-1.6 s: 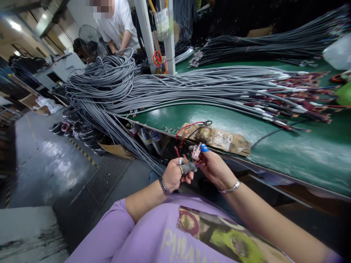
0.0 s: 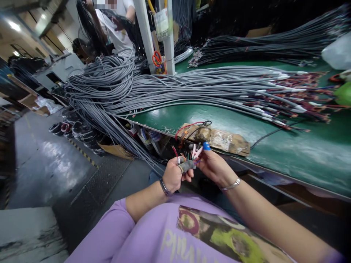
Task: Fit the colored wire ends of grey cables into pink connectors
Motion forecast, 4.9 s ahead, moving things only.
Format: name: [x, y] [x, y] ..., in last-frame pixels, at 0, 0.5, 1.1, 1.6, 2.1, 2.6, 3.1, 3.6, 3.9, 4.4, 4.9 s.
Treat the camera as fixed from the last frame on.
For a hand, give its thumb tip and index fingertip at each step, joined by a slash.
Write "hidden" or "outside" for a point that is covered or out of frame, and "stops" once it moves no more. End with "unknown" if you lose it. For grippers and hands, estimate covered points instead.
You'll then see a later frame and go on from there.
grey cable with colored wire ends: [184, 159] [184, 160] [182, 159] [183, 160] [184, 166] [181, 164] [183, 165] [180, 164] [179, 163] [183, 160] [184, 161]
left hand: [195, 162]/[191, 166] [194, 163]/[190, 168] [190, 160]/[187, 166] [192, 161]/[189, 168] [196, 170]/[192, 176] [189, 165]/[186, 172] [192, 167]/[188, 174] [187, 163]/[185, 170] [186, 162]/[184, 169] [192, 161]/[189, 167] [193, 161]/[190, 167]
right hand: [203, 141]/[196, 152] [205, 141]/[195, 150] [200, 144]/[195, 150] [203, 145]/[195, 152] [191, 167]/[192, 170] [192, 165]/[193, 168] [190, 165]/[192, 169] [191, 164]/[195, 170] [191, 166]/[195, 171] [200, 144]/[195, 151] [199, 145]/[195, 150]

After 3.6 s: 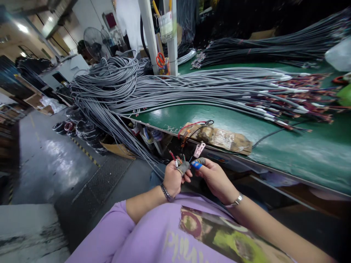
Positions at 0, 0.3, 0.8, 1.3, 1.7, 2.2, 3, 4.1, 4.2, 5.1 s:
left hand: [190, 161]/[187, 168] [189, 160]/[187, 167] [194, 159]/[191, 165] [195, 159]/[192, 165] [192, 162]/[189, 168] [193, 157]/[190, 163] [192, 157]/[190, 164] [198, 157]/[191, 161] [198, 157]/[191, 161] [192, 163]/[188, 169]
right hand: [193, 162]/[197, 168] [193, 164]/[197, 169] [203, 143]/[197, 150] [202, 144]/[197, 149] [206, 143]/[197, 151] [202, 144]/[197, 149] [201, 144]/[198, 149] [203, 144]/[197, 149] [203, 144]/[196, 149] [191, 162]/[191, 165]

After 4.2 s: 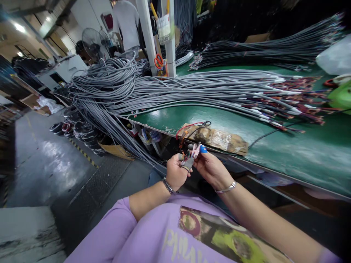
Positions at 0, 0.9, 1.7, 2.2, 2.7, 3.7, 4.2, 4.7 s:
grey cable with colored wire ends: [185, 159] [182, 164] [180, 160] [184, 157] [182, 162] [200, 185] [195, 183] [190, 186]
left hand: [196, 158]/[189, 161] [190, 164]/[186, 170] [186, 159]/[185, 165] [192, 156]/[190, 162] [190, 161]/[190, 166] [208, 193]/[203, 190] [199, 184]/[195, 189] [199, 192]/[191, 193]
right hand: [200, 145]/[194, 150] [189, 163]/[189, 165] [200, 152]/[194, 158] [200, 145]/[195, 150] [207, 148]/[202, 155] [203, 184]/[202, 181] [203, 186]/[204, 188] [196, 189]/[193, 182]

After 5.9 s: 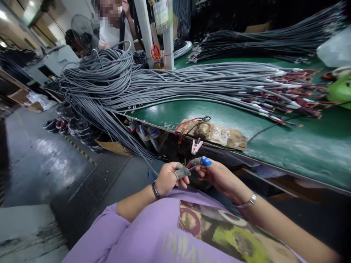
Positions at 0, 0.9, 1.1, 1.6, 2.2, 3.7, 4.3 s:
grey cable with colored wire ends: [186, 167] [189, 165] [189, 167] [188, 168] [187, 166] [191, 160] [192, 160]
left hand: [191, 169]/[186, 176] [194, 168]/[188, 174] [195, 168]/[188, 174] [196, 170]/[189, 175] [192, 166]/[186, 172] [194, 160]/[189, 164] [198, 161]/[190, 165]
right hand: [201, 157]/[196, 165] [194, 163]/[192, 160] [191, 164]/[190, 160] [189, 166]/[191, 161] [194, 162]/[193, 164] [199, 140]/[193, 147] [199, 139]/[194, 148]

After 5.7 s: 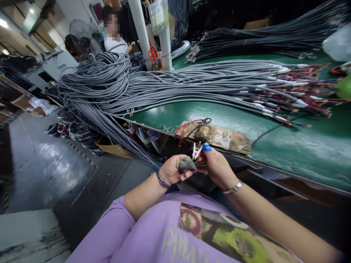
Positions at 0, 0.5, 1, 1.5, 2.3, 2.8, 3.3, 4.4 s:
left hand: [194, 165]/[191, 166] [194, 165]/[189, 165] [194, 167]/[189, 172] [195, 164]/[191, 170] [192, 163]/[188, 168] [193, 162]/[190, 169] [194, 162]/[190, 170] [196, 169]/[192, 176]
right hand: [202, 143]/[198, 154] [201, 139]/[192, 148] [199, 149]/[195, 154] [201, 143]/[193, 150] [202, 148]/[199, 154] [199, 143]/[193, 150] [200, 143]/[193, 149] [205, 150]/[200, 157]

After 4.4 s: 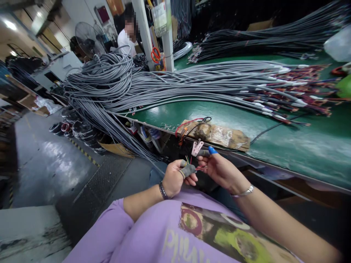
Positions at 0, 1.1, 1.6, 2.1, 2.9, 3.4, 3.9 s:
grey cable with colored wire ends: [190, 166] [186, 163] [187, 163] [184, 161] [187, 158] stops
left hand: [196, 165]/[192, 172] [189, 162]/[188, 168] [192, 163]/[189, 168] [185, 160]/[184, 165] [190, 158]/[187, 164] stops
right hand: [205, 148]/[200, 154] [206, 157]/[195, 161] [193, 162]/[199, 168] [200, 156]/[197, 160] [199, 143]/[194, 149] [204, 139]/[193, 150] [200, 142]/[194, 150]

